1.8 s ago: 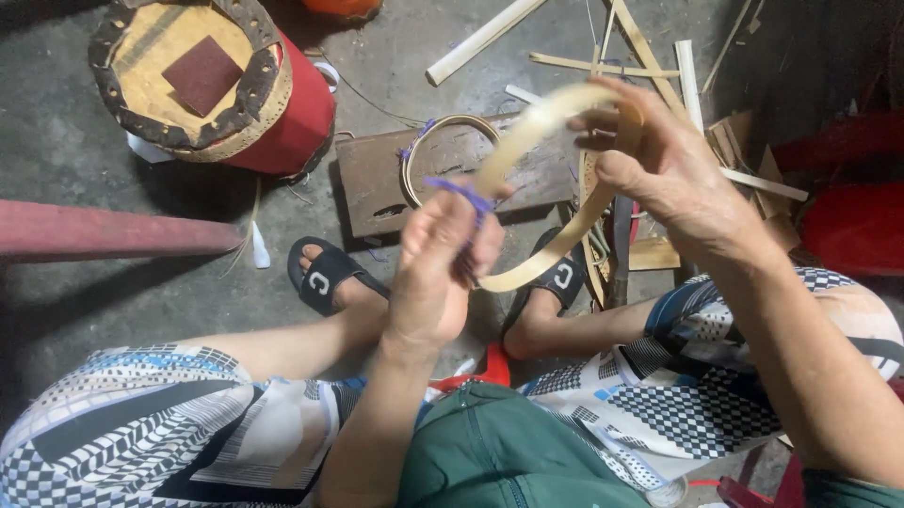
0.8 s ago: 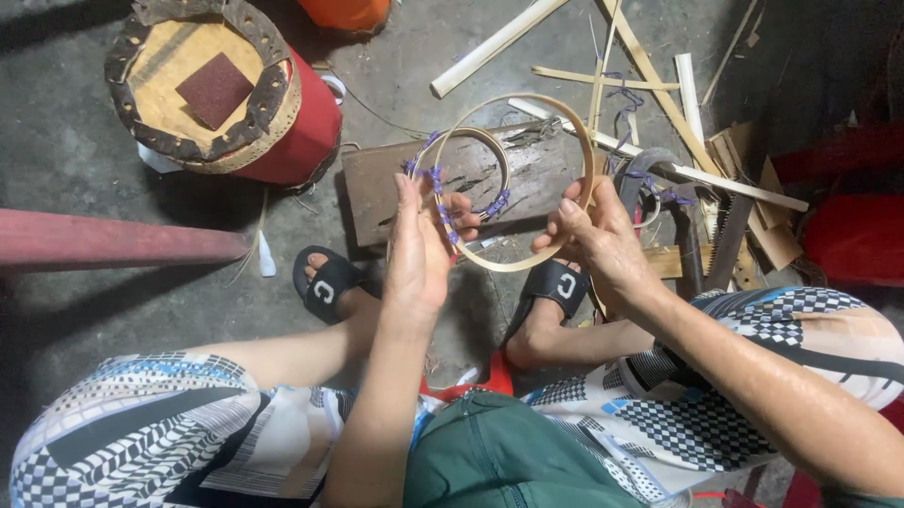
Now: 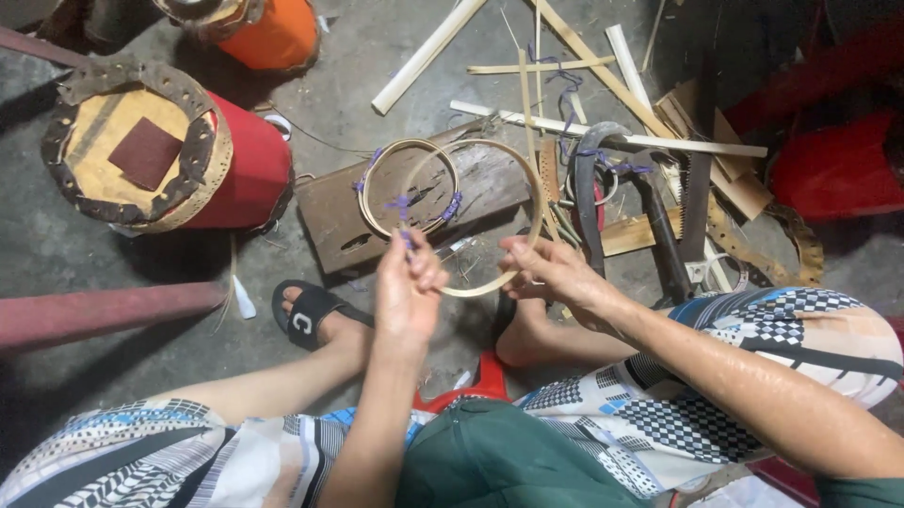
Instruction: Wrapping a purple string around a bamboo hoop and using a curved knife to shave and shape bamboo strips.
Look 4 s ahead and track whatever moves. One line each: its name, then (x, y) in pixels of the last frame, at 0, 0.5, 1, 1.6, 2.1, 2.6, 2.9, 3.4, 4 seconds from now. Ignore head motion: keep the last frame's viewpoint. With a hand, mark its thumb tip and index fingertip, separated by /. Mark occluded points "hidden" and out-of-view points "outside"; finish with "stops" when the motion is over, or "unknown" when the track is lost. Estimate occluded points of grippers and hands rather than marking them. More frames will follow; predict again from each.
bamboo hoop wrapped with purple string: (472, 217) (361, 191) (346, 198) (361, 201) (374, 199) (420, 193) (495, 219) (529, 226) (543, 240)
dark curved knife: (586, 198) (586, 198) (586, 198) (609, 205) (627, 264) (607, 236) stops
left hand: (386, 229)/(415, 233) (317, 221)/(320, 227) (311, 225)/(321, 228) (323, 223)/(332, 226) (335, 221)/(344, 219) (374, 212)/(378, 202) (458, 220)/(450, 193) (457, 234)/(496, 228) (494, 246)/(514, 261)
right hand: (518, 240)/(507, 246) (867, 104)/(828, 82) (631, 298)/(642, 286) (526, 279)/(516, 302) (527, 287)/(517, 308) (522, 273)/(509, 303) (542, 264)/(536, 271) (577, 173)/(557, 173) (571, 187)/(556, 186)

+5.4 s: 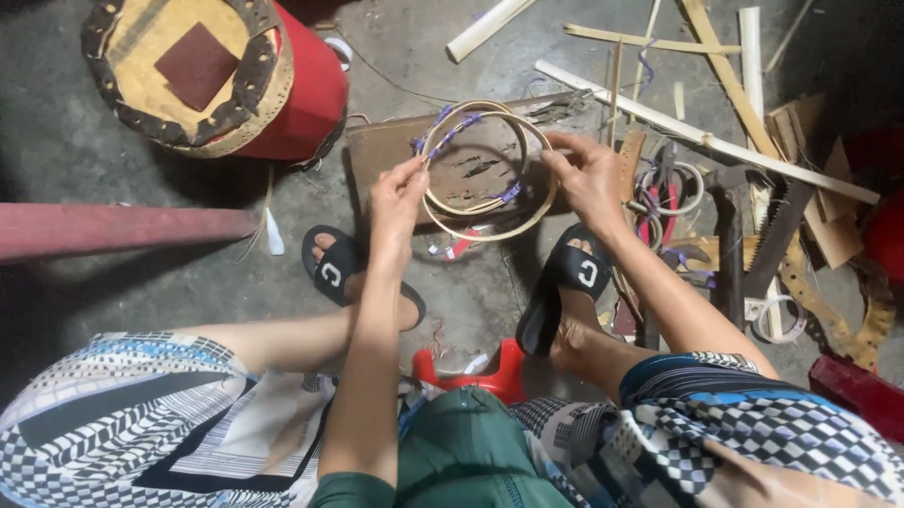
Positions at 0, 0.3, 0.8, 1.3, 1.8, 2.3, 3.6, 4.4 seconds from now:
bamboo hoop wrapped with purple string: (489, 175) (476, 162) (475, 162) (473, 159) (474, 159) (474, 157) (551, 206) (540, 272)
left hand: (428, 177)/(423, 160) (420, 170)/(415, 151) (426, 182)/(412, 167) (421, 179)/(411, 168) (421, 181)/(412, 172) (421, 179)/(412, 170) (521, 270)/(563, 240) (493, 331)/(548, 324)
right hand: (544, 157)/(546, 139) (527, 137)/(522, 121) (524, 136)/(523, 121) (523, 135)/(521, 119) (522, 133)/(521, 118) (523, 134)/(518, 121) (553, 122)/(563, 105) (548, 268)/(529, 226)

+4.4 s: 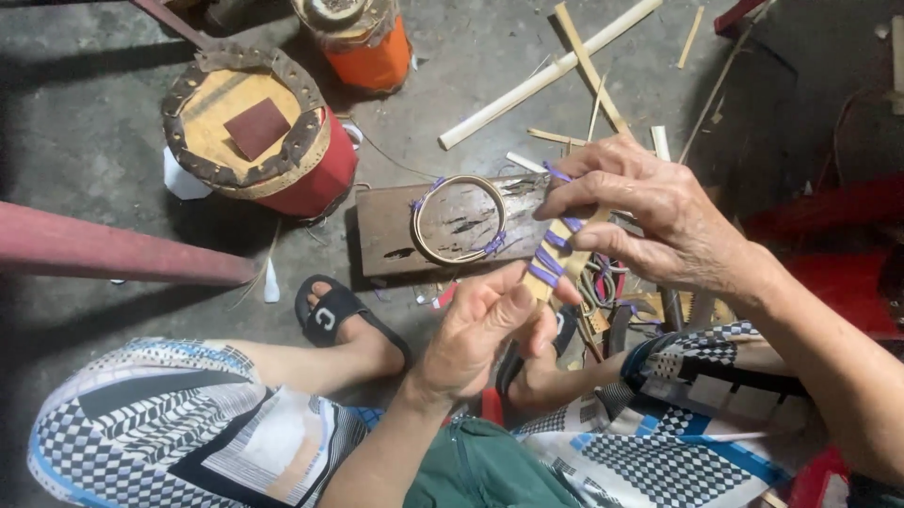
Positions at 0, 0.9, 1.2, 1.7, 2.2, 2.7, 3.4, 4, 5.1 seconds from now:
bamboo hoop wrapped with purple string: (565, 251) (592, 300) (594, 306) (590, 303) (594, 279) (589, 289) (591, 302) (588, 307) (606, 288)
left hand: (532, 293)/(570, 296) (544, 297)/(569, 313) (532, 291)/(558, 304) (548, 283)/(577, 325) (553, 306)/(570, 333) (566, 315)/(563, 349) (562, 299)/(552, 344) (569, 338)/(565, 356) (557, 309)/(583, 316)
right hand: (572, 246)/(552, 221) (579, 260)/(560, 252) (568, 255)/(549, 247) (578, 278)/(558, 265) (605, 300)/(593, 271) (585, 327)/(572, 292) (579, 323)/(566, 303) (591, 347)/(582, 322) (640, 290)/(627, 272)

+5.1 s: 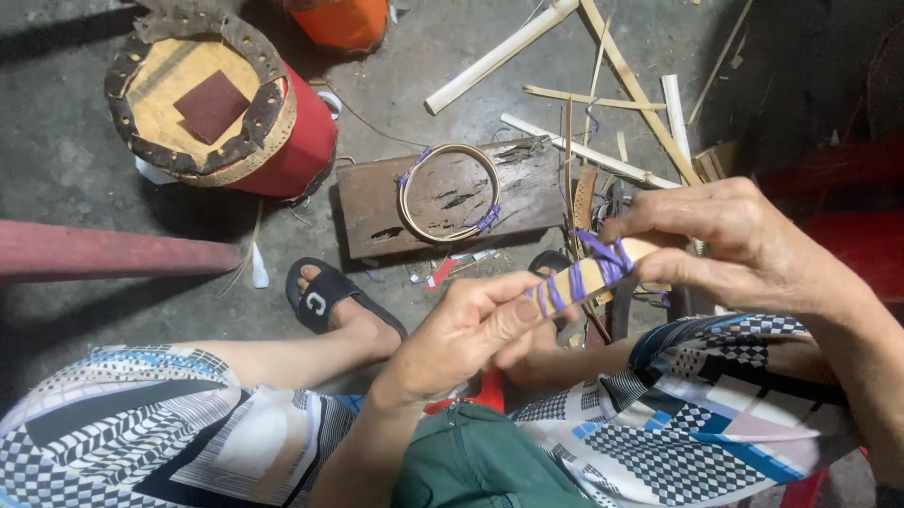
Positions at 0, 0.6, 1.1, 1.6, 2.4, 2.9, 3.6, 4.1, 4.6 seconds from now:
bamboo hoop wrapped with purple string: (593, 275) (596, 295) (571, 260) (521, 243) (549, 292) (526, 278) (526, 239) (553, 273) (553, 283)
left hand: (536, 305)/(568, 307) (543, 319)/(561, 328) (561, 305)/(597, 277) (512, 296)/(502, 271) (567, 330)/(579, 287) (575, 317)/(564, 261) (544, 310)/(553, 256) (520, 289)/(524, 244) (523, 260)/(523, 234)
right hand: (631, 276)/(617, 254) (618, 305)/(604, 271) (627, 231)/(599, 187) (576, 287)/(579, 300) (585, 314)/(603, 340) (566, 297)/(598, 329) (552, 303)/(563, 316) (594, 299)/(559, 239) (583, 271)/(551, 236)

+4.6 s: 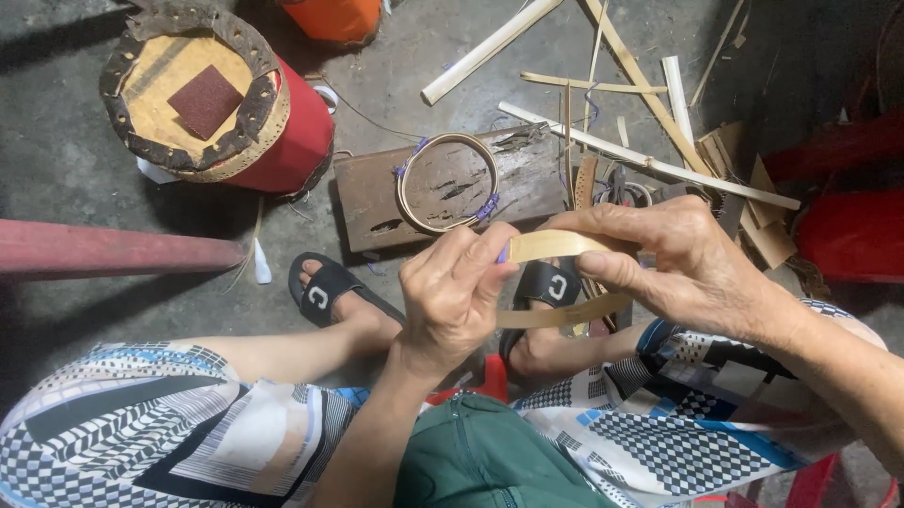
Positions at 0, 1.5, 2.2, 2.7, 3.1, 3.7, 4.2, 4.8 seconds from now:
bamboo hoop wrapped with purple string: (551, 278) (460, 180) (452, 177) (449, 173) (458, 190) (488, 226) (492, 228) (485, 224)
left hand: (520, 255)/(519, 228) (408, 195)/(395, 174) (413, 193)/(398, 175) (403, 188)/(399, 169) (433, 192)/(426, 157) (407, 203)/(428, 245) (407, 223)/(434, 216) (390, 230)/(406, 181)
right hand: (581, 265)/(548, 230) (514, 172)/(514, 154) (495, 165)/(492, 147) (500, 156)/(487, 140) (492, 144)/(498, 83) (531, 161)/(490, 163) (567, 151)/(528, 130) (558, 171)/(547, 164)

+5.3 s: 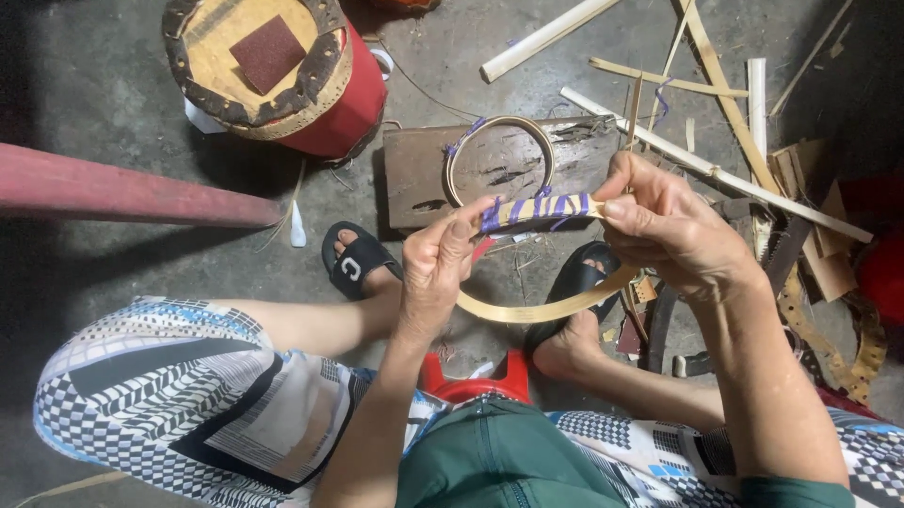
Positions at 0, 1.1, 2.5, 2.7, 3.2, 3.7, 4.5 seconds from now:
bamboo hoop wrapped with purple string: (544, 257) (510, 179) (509, 162) (505, 164) (511, 162) (514, 164) (501, 162)
left hand: (466, 224)/(490, 201) (454, 169)/(453, 145) (456, 160)/(460, 126) (457, 155)/(454, 134) (453, 174)/(448, 161) (460, 174)/(452, 162) (452, 164)/(445, 146)
right hand: (607, 214)/(607, 207) (556, 168)/(556, 123) (558, 162)/(569, 132) (562, 153)/(565, 131) (562, 132)/(560, 121) (566, 131)/(562, 122) (553, 152)/(551, 139)

